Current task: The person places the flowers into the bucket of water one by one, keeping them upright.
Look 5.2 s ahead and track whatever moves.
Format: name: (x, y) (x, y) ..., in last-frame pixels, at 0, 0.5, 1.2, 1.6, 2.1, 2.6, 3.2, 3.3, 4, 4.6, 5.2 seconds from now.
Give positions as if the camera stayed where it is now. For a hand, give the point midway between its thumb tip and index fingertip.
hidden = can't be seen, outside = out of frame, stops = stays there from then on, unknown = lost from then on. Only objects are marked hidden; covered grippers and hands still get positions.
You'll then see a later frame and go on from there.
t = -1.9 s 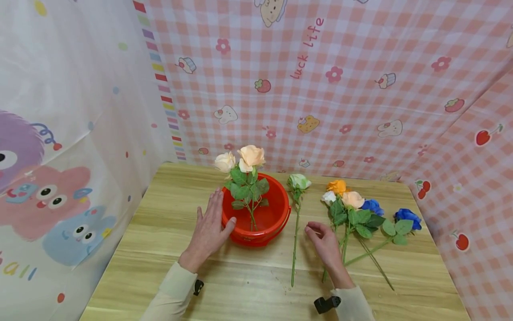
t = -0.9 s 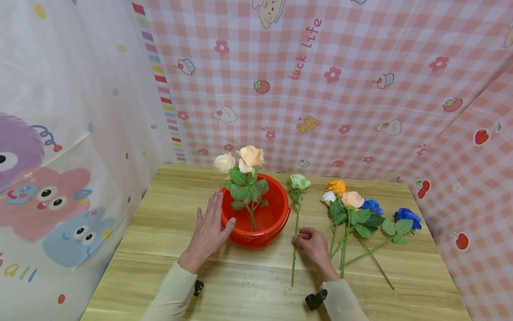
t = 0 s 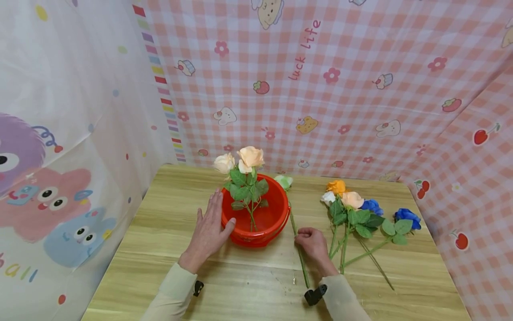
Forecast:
pale green rose: (291, 214) (289, 216) (293, 211) (306, 202) (313, 187) (316, 172) (320, 155) (317, 152) (303, 139) (282, 148) (270, 164)
right hand: (294, 232) (291, 230) (291, 229) (301, 222) (306, 211) (306, 200) (305, 184) (303, 181) (289, 170) (274, 176) (265, 187)

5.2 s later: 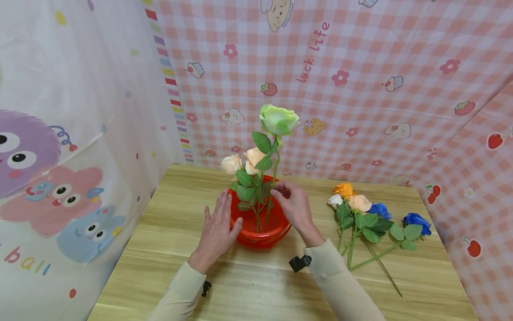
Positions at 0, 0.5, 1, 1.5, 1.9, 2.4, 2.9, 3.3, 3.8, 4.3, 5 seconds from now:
pale green rose: (277, 166) (270, 170) (264, 173) (260, 175) (257, 177) stops
right hand: (271, 189) (266, 191) (263, 194) (261, 195) (261, 197) (258, 197) (259, 196) (261, 192) (271, 189) (289, 192) (320, 198)

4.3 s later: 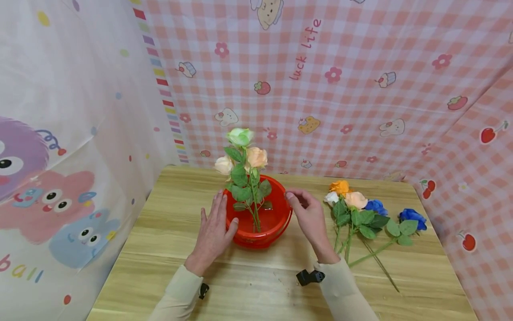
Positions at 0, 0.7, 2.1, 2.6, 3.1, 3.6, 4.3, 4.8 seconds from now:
right hand: (284, 191) (316, 196) (357, 224) (355, 233) (349, 241) (346, 245) (343, 246) (345, 242)

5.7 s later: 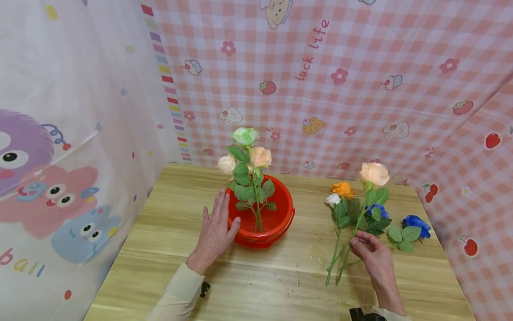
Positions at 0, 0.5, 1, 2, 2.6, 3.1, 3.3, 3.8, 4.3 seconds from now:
peach rose: (361, 218) (362, 211) (361, 206) (352, 191) (343, 177) (335, 168) (333, 164) (320, 153) (303, 152)
right hand: (346, 232) (345, 228) (343, 223) (334, 210) (324, 200) (316, 193) (313, 190) (302, 182) (288, 181)

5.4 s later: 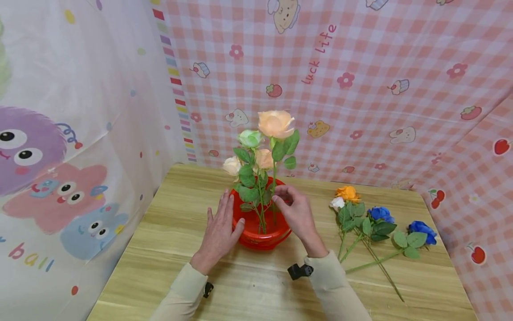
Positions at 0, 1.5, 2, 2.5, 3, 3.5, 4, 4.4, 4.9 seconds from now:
peach rose: (275, 171) (256, 180) (254, 182) (253, 184) stops
right hand: (271, 193) (259, 197) (258, 198) (257, 199) (255, 200) (257, 196) (268, 194) (282, 196) (302, 201)

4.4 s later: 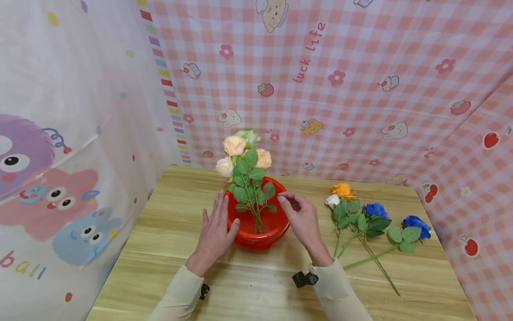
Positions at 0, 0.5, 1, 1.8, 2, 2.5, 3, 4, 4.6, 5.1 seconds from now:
right hand: (276, 195) (296, 200) (318, 203) (339, 213) (342, 215) (345, 220) (343, 224) (336, 228) (335, 230) (338, 226)

